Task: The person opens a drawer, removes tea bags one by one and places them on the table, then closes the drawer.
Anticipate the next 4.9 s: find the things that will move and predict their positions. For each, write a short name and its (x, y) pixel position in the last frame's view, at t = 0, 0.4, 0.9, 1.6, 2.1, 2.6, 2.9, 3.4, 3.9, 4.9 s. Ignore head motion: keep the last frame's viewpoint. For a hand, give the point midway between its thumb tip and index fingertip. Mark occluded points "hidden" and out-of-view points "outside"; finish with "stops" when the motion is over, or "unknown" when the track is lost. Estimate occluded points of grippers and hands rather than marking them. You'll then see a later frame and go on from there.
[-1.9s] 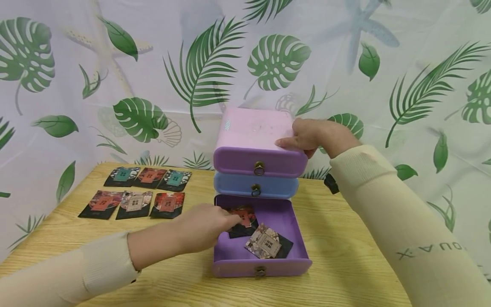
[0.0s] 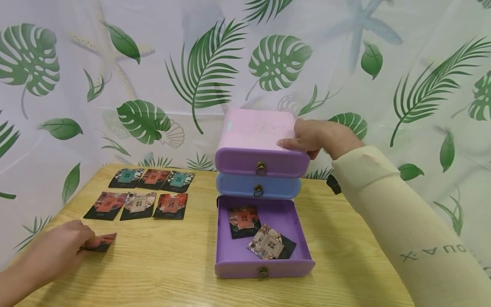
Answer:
red and black tea bag: (100, 243) (91, 240) (90, 236) (86, 230) stops
beige and black tea bag: (272, 244) (272, 244) (272, 244) (272, 244) (272, 244) (272, 244) (272, 244) (277, 247) (263, 249) (255, 240)
left hand: (113, 243) (97, 246) (92, 245) (162, 236) (213, 232) (249, 230) (261, 232) (275, 244) (266, 239) (257, 228)

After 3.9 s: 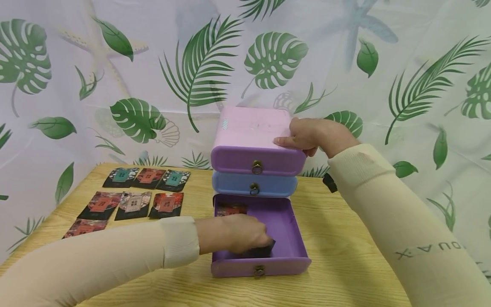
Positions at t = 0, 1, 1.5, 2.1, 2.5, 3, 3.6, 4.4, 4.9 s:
beige and black tea bag: (259, 248) (252, 240) (198, 222) (145, 229) (133, 239) (130, 239) (135, 236) (127, 225) (127, 225)
red and black tea bag: (232, 211) (232, 211) (232, 211) (232, 211) (232, 211) (232, 211) (232, 211) (232, 211) (240, 221)
left hand: (262, 238) (253, 227) (204, 212) (156, 222) (142, 236) (137, 248) (163, 236) (240, 224) (240, 225)

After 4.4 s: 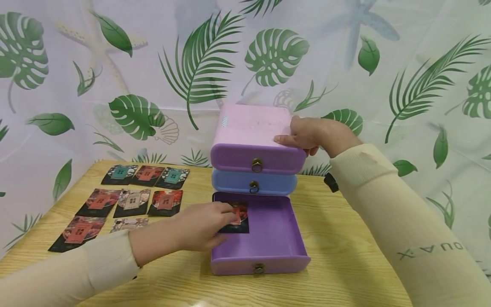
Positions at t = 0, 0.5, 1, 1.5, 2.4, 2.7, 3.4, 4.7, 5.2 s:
red and black tea bag: (236, 217) (240, 219) (243, 218) (240, 206) (184, 205) (177, 217) (165, 239) (164, 233) (163, 233)
left hand: (240, 222) (240, 223) (245, 214) (240, 200) (190, 200) (185, 214) (176, 248) (175, 241) (171, 243)

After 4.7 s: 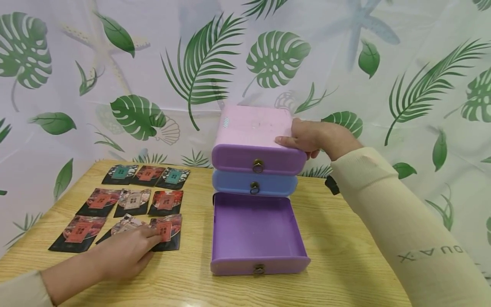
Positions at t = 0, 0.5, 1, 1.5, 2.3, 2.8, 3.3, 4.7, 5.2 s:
purple drawer with brass pull: (258, 237) (258, 237) (258, 237) (258, 237) (258, 237) (257, 237) (253, 231) (253, 221) (253, 218)
left hand: (175, 241) (171, 242) (170, 243) (219, 263) (269, 284) (261, 285) (255, 276) (257, 252) (256, 246)

